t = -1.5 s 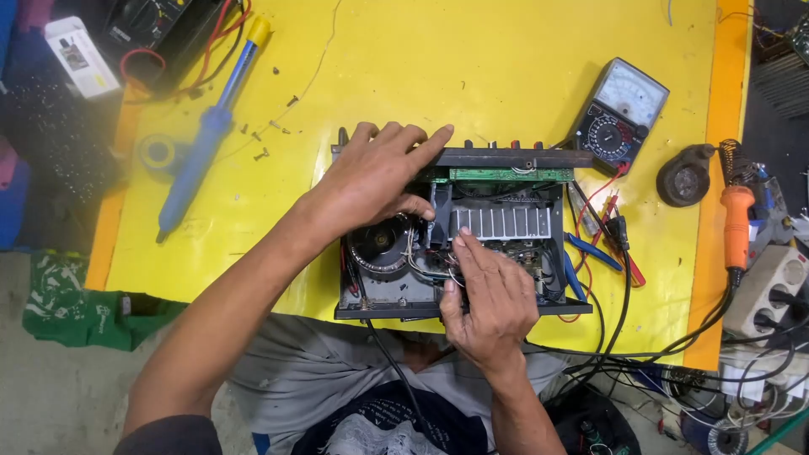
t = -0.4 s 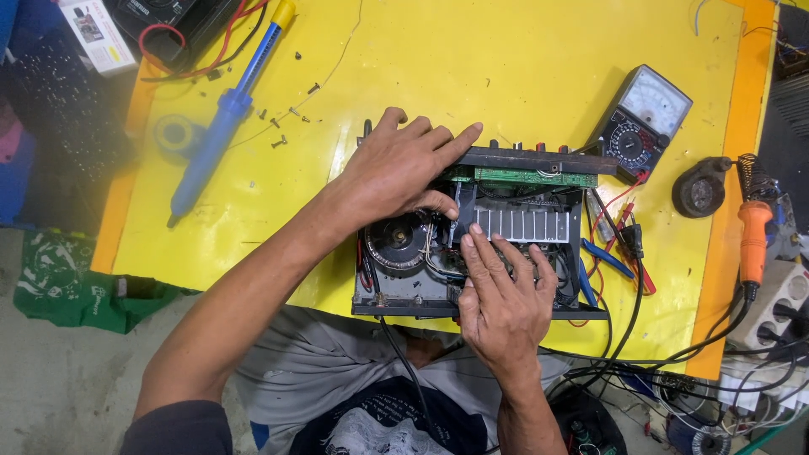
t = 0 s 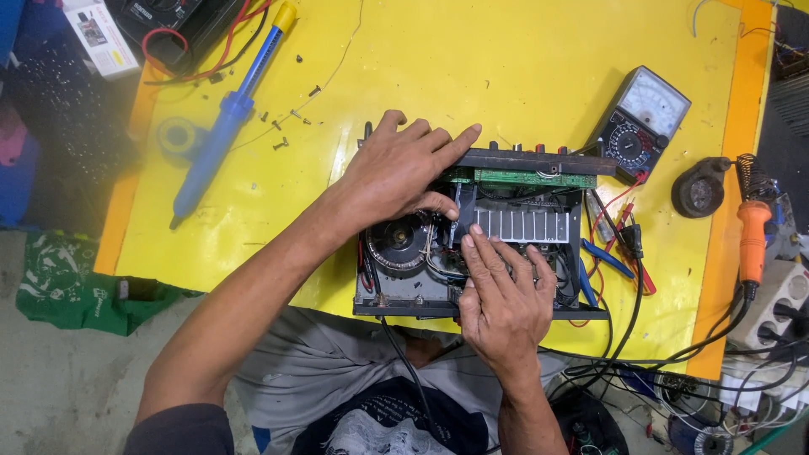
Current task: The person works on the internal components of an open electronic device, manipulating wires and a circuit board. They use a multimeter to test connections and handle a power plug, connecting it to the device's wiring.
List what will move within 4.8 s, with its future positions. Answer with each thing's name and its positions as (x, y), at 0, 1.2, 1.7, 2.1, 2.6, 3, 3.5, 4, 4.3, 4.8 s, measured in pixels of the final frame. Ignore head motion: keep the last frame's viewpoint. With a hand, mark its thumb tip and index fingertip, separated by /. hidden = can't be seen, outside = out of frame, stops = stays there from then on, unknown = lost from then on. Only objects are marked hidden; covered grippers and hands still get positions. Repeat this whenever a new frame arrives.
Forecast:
clear-handled screwdriver: (600, 220) (600, 220) (600, 220) (600, 220) (600, 220) (600, 220) (601, 220) (631, 228) (661, 313) (627, 239)
right hand: (473, 279)/(460, 239) (414, 314)/(429, 245) (417, 308)/(430, 241) (421, 299)/(433, 239) (418, 299)/(434, 235) (473, 299)/(470, 285) (599, 234)/(614, 227) (638, 245)/(653, 240) (703, 328)/(706, 322) (617, 238)/(628, 227)

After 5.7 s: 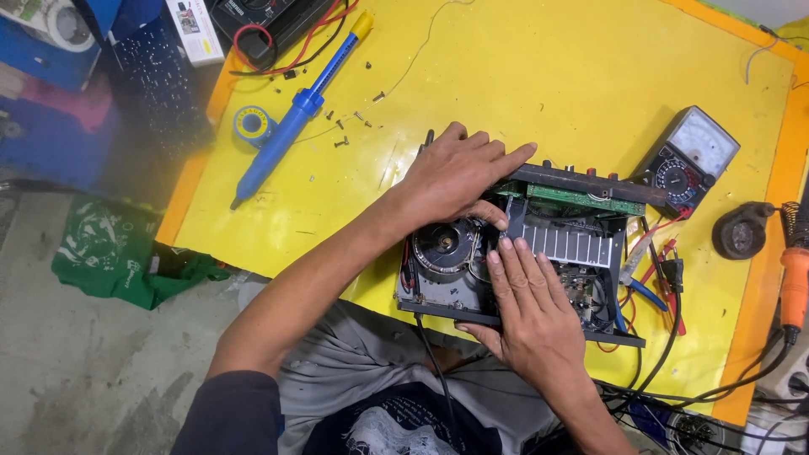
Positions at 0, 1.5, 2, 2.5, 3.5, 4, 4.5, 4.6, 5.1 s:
small black component: (289, 75) hidden hidden hidden (438, 203) hidden hidden hidden hidden
left hand: (507, 230)/(531, 146) (282, 70)/(281, 61) (281, 81)/(292, 64) (269, 70)/(277, 62) (433, 204)/(440, 192) (457, 217)/(443, 219) (429, 203)/(429, 195) (428, 209)/(431, 192) (407, 202)/(411, 201)

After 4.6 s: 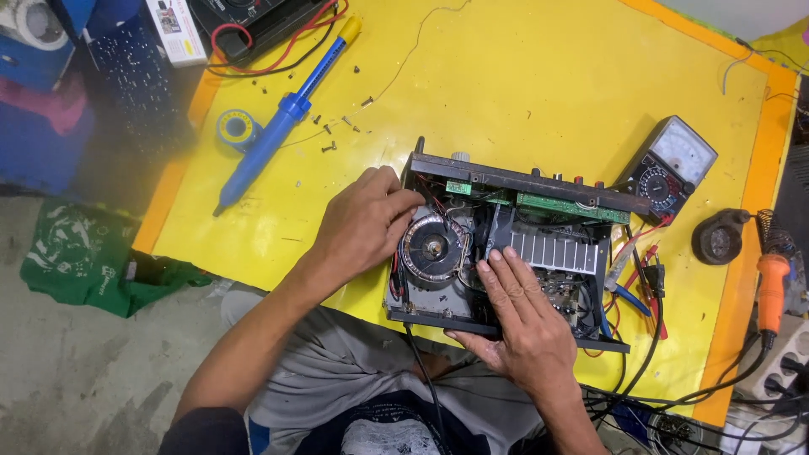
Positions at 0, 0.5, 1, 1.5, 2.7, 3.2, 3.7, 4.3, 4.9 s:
small black component: hidden hidden hidden hidden hidden hidden hidden (445, 236) (472, 251)
left hand: (418, 216)/(421, 199) (397, 209)/(400, 208) (407, 211)/(396, 217) (412, 203)/(426, 198) (406, 214)/(417, 203) (413, 211)/(421, 201) (425, 207)/(415, 209) (444, 241)/(440, 229) (471, 260)/(474, 249)
right hand: (445, 329)/(479, 264) (448, 326)/(482, 261) (450, 326)/(480, 261) (452, 323)/(481, 258) (457, 323)/(496, 257) (457, 327)/(497, 259) (454, 328)/(490, 263) stops

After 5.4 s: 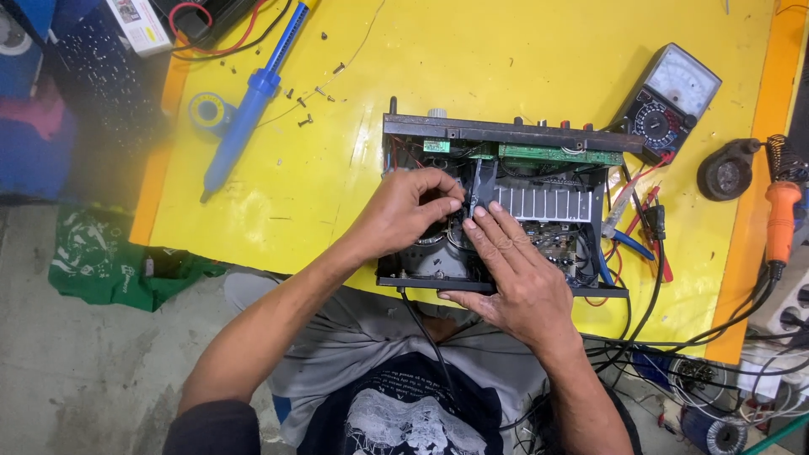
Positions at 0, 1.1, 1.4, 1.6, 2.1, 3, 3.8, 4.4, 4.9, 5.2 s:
left hand: (457, 205)/(463, 200) (467, 200)/(472, 195) (469, 202)/(473, 197) (465, 200)/(470, 196) (450, 208)/(453, 204) (451, 215)/(452, 225) (457, 231)/(455, 234) (471, 218)/(478, 216) (468, 217)/(471, 212) (466, 218)/(470, 211)
right hand: (441, 294)/(467, 222) (482, 268)/(481, 223) (480, 228)/(482, 204) (483, 227)/(484, 215) (482, 226)/(487, 218) (485, 229)/(488, 217) (485, 229)/(488, 217) (487, 230)/(490, 218) (487, 231)/(489, 219) (470, 226)/(473, 215)

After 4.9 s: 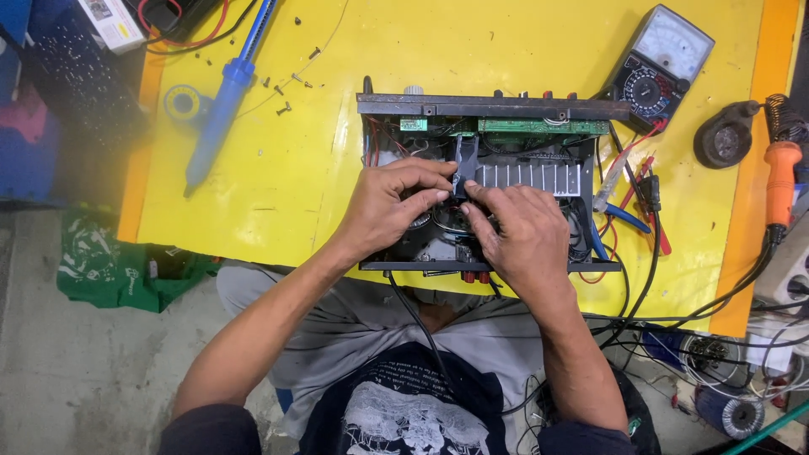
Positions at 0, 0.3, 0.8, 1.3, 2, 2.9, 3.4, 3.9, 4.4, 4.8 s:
left hand: (447, 194)/(451, 189) (446, 195)/(450, 188) (439, 190)/(453, 178) (447, 182)/(457, 179) stops
right hand: (470, 209)/(471, 196) (452, 203)/(453, 192) (467, 201)/(465, 179) (459, 220)/(455, 217) (450, 237)/(454, 231) (443, 232)/(448, 223) (449, 234)/(452, 223) (453, 235)/(448, 224) stops

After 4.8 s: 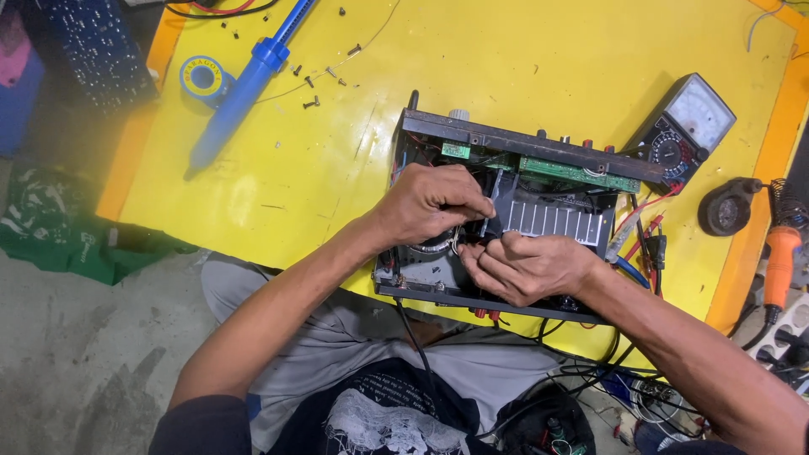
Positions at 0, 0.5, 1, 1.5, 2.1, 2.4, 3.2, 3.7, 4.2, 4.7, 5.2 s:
small circuit board with black tape: (501, 202) (500, 204) (501, 205) (503, 199) (499, 199) (501, 199) (495, 198) (496, 200) (496, 213) (491, 216) (490, 217)
left hand: (483, 212)/(490, 217) (482, 214)/(489, 219) (482, 214)/(490, 218) (484, 214)/(488, 216) (479, 217)/(487, 219) (473, 223)/(490, 213) (461, 252)/(461, 237) (459, 254)/(459, 240) (460, 249)/(466, 220) stops
right hand: (483, 274)/(469, 261) (480, 275)/(473, 257) (481, 262)/(474, 253) (476, 264)/(469, 260) (476, 259)/(469, 253) (478, 259)/(468, 250) (480, 252)/(478, 244) (485, 248)/(492, 234) (497, 242)/(506, 187) (486, 242)/(492, 189) (487, 239)/(492, 189)

